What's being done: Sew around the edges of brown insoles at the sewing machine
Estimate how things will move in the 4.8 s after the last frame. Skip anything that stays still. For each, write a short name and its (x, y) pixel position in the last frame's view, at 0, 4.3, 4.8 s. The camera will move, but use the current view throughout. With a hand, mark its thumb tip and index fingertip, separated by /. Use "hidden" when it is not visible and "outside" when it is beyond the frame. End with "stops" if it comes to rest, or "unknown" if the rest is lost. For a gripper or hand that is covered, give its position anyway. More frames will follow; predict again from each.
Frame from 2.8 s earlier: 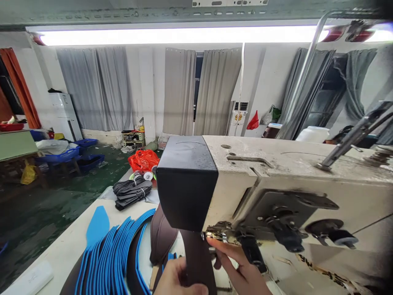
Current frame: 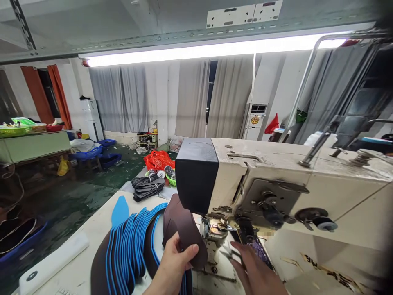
brown insole: (183, 229) (202, 230) (203, 231)
left hand: (199, 246)/(197, 235) (207, 231)/(206, 227) (211, 230)/(209, 227)

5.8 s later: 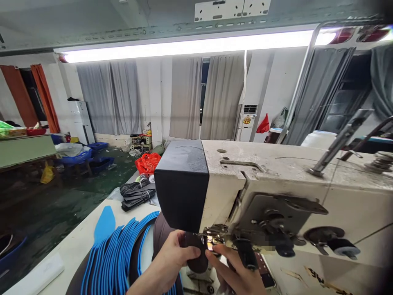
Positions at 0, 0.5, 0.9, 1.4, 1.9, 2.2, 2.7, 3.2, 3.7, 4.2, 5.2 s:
brown insole: (195, 248) (194, 247) (195, 245) (194, 245) (193, 244) (191, 241) (184, 239) (170, 246) (172, 264) (177, 290) (186, 285)
metal scissors: (230, 265) (230, 260) (229, 266) (227, 274) (228, 277) (227, 273) (228, 274) (227, 274) (232, 279) (228, 275) (228, 281)
left hand: (202, 254)/(203, 243) (203, 245)/(203, 229) (202, 241)/(201, 221) (200, 238)/(197, 221) (199, 234)/(194, 229) (197, 235)/(191, 231) (194, 238)/(188, 230) (198, 253)/(188, 256) (197, 246)/(196, 231) (201, 258)/(202, 249) (201, 253)/(205, 247)
right hand: (228, 271)/(207, 253) (228, 271)/(208, 250) (227, 272)/(208, 247) (226, 272)/(207, 245) (223, 268)/(206, 245) (220, 264)/(206, 245) (221, 265)/(206, 247) (220, 263)/(205, 246) (222, 266)/(210, 246) (221, 265)/(207, 247) (223, 271)/(205, 250)

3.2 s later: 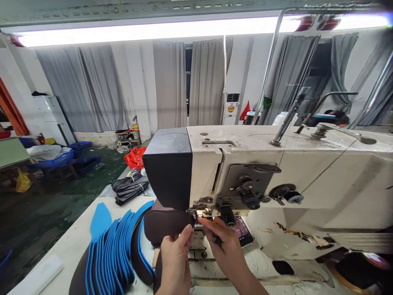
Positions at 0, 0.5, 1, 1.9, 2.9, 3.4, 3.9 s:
brown insole: (167, 226) (170, 239) (176, 258) (183, 253) (195, 253) (195, 252) hidden
left hand: (192, 227)/(183, 231) (190, 221)/(188, 209) (194, 230)/(195, 223) (194, 226)/(197, 221) (200, 231)/(194, 220) unknown

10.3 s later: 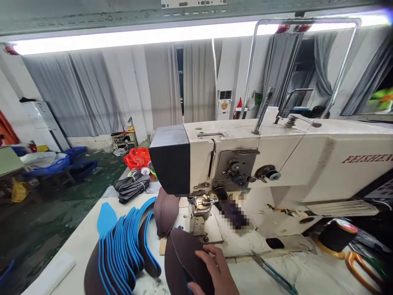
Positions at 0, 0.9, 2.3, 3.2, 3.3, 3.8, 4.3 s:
brown insole: (187, 262) (189, 230) hidden (194, 222) (194, 222) (191, 210) (184, 206)
right hand: (201, 281)/(196, 255) (212, 225)/(206, 208) (209, 211)/(199, 206) stops

